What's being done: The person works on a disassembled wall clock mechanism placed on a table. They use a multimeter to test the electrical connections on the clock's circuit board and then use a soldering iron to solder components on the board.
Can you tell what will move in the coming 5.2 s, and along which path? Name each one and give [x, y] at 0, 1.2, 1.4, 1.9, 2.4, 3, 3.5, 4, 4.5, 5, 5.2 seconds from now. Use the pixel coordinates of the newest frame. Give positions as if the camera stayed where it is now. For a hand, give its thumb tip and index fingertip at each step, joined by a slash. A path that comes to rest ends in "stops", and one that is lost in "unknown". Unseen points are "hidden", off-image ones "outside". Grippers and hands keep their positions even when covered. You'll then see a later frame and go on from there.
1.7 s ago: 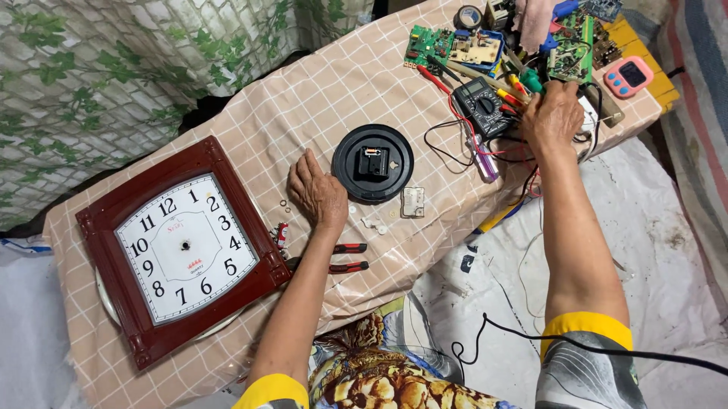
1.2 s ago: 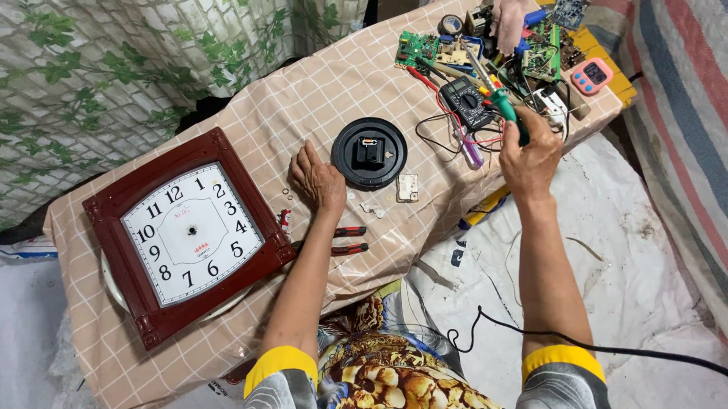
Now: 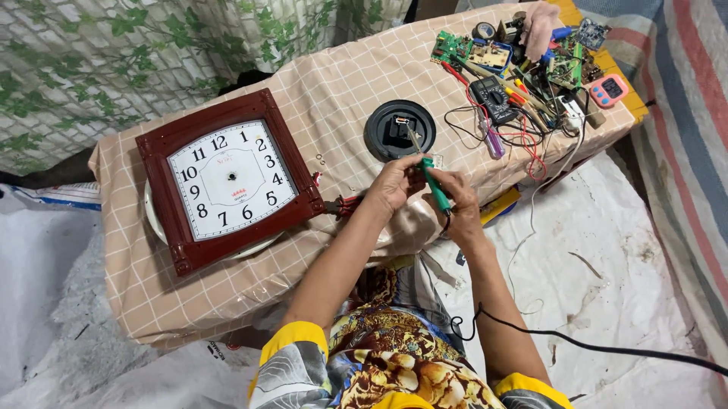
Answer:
green-handled soldering iron: [428, 170] [429, 138] [427, 137] [425, 136] [425, 136] [423, 137] [421, 136] [416, 136] stops
left hand: [424, 154]/[427, 157] [414, 140]/[388, 118] stops
right hand: [426, 193]/[428, 168] [428, 140]/[430, 129] [426, 140]/[429, 129] [424, 138]/[426, 128] [426, 139]/[428, 129] [424, 139]/[425, 129] [422, 139]/[423, 129] [417, 141]/[418, 131] stops

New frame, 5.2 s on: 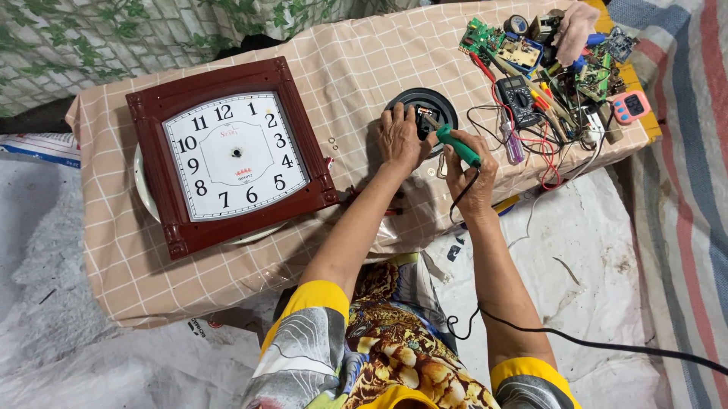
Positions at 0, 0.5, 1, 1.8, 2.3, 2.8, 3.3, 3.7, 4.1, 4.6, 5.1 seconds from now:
green-handled soldering iron: [446, 136] [448, 137] [455, 136] [463, 140] [457, 141] [461, 140] [456, 140] stops
right hand: [449, 142]/[451, 131] [451, 141]/[452, 130] [460, 141]/[464, 130] [468, 148]/[472, 137] [457, 147]/[462, 135] [462, 146]/[468, 135] [457, 147]/[462, 136] [463, 146]/[468, 134] [461, 142]/[466, 132] [453, 145]/[458, 134] [454, 147]/[460, 135]

